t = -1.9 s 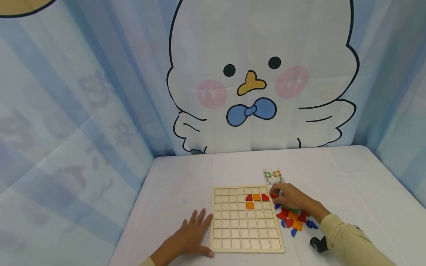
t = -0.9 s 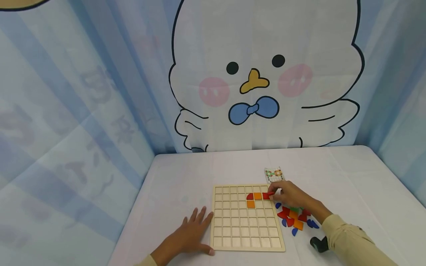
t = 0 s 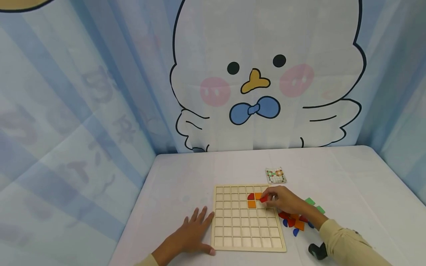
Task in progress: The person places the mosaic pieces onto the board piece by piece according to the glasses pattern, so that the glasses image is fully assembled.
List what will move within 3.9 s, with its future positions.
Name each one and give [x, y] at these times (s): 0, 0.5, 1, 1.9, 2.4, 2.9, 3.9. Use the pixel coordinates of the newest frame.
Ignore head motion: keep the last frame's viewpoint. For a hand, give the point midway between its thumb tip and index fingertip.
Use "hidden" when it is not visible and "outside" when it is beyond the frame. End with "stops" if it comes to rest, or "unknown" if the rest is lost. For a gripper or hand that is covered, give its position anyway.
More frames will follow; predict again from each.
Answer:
red quarter-circle mosaic piece: [264, 199] [261, 204] [259, 205] [256, 210] stops
right hand: [262, 201] [261, 203] [260, 206] [256, 211] stops

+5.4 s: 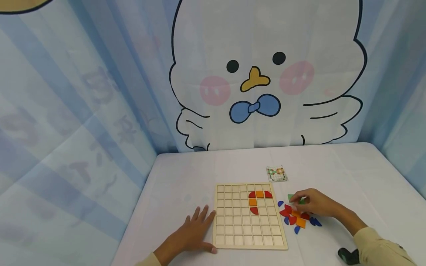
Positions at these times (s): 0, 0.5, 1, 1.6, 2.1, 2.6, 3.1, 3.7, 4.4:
orange square mosaic piece: [296, 213] [295, 213] [296, 212] [296, 213] [297, 211] [297, 212] [290, 205] [279, 205] [274, 204]
right hand: [290, 206] [292, 212] [293, 212] [294, 214] [293, 212] [293, 211] [285, 207] [277, 204] [272, 204]

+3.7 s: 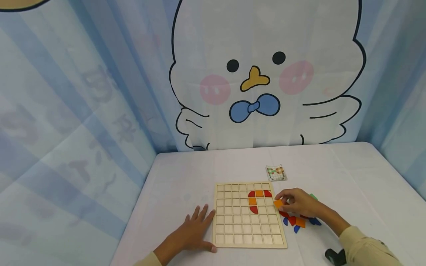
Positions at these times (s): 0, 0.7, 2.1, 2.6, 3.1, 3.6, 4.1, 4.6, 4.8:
orange square mosaic piece: [279, 204] [273, 204] [262, 209] stops
right hand: [276, 204] [271, 203] [263, 208] [262, 209] [262, 209] [265, 206] [278, 199] [282, 203] [282, 204]

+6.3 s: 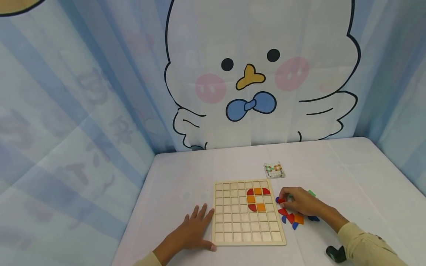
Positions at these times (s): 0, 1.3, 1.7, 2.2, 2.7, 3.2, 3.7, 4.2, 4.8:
red quarter-circle mosaic piece: [282, 200] [274, 202] [272, 205] stops
right hand: [279, 203] [272, 202] [270, 204] stops

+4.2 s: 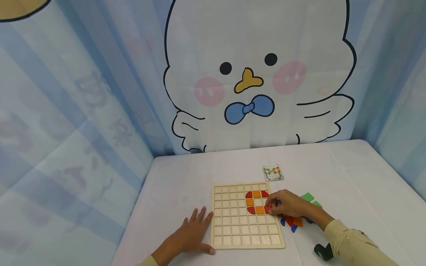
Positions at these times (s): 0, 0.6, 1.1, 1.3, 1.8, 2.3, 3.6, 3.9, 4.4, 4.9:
orange square mosaic piece: [298, 222] [298, 222] [298, 222] [298, 222] [298, 222] [297, 221] [294, 212] [291, 208] [278, 204] [276, 201]
right hand: [267, 209] [267, 209] [267, 209] [267, 209] [275, 206] [291, 217] [289, 214] [286, 210] [276, 204] [274, 202]

